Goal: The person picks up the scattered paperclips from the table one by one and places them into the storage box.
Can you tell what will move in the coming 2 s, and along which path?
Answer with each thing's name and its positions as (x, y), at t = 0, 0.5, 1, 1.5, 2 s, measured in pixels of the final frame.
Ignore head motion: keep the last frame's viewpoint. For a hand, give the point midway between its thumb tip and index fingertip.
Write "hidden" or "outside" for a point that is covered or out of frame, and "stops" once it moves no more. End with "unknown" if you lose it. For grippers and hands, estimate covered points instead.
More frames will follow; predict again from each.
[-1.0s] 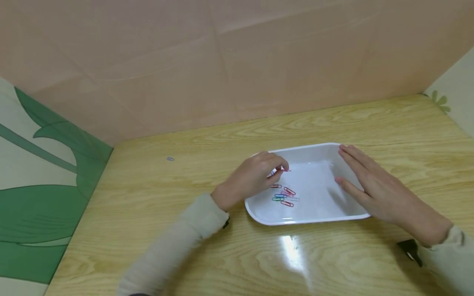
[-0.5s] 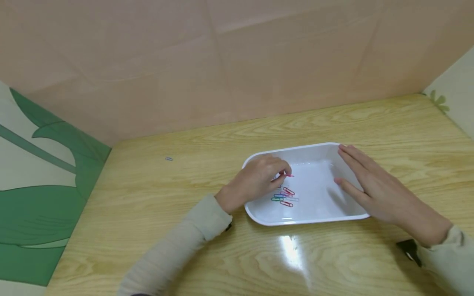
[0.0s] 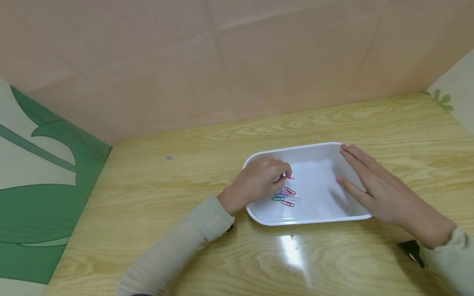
left hand: (295, 177) (294, 177) (296, 174) (286, 169) (258, 162)

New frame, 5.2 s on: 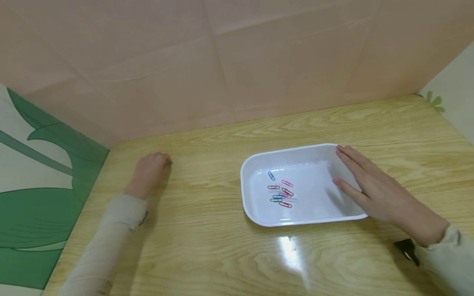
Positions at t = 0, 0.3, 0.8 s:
left hand: (176, 164) (178, 168) (187, 169)

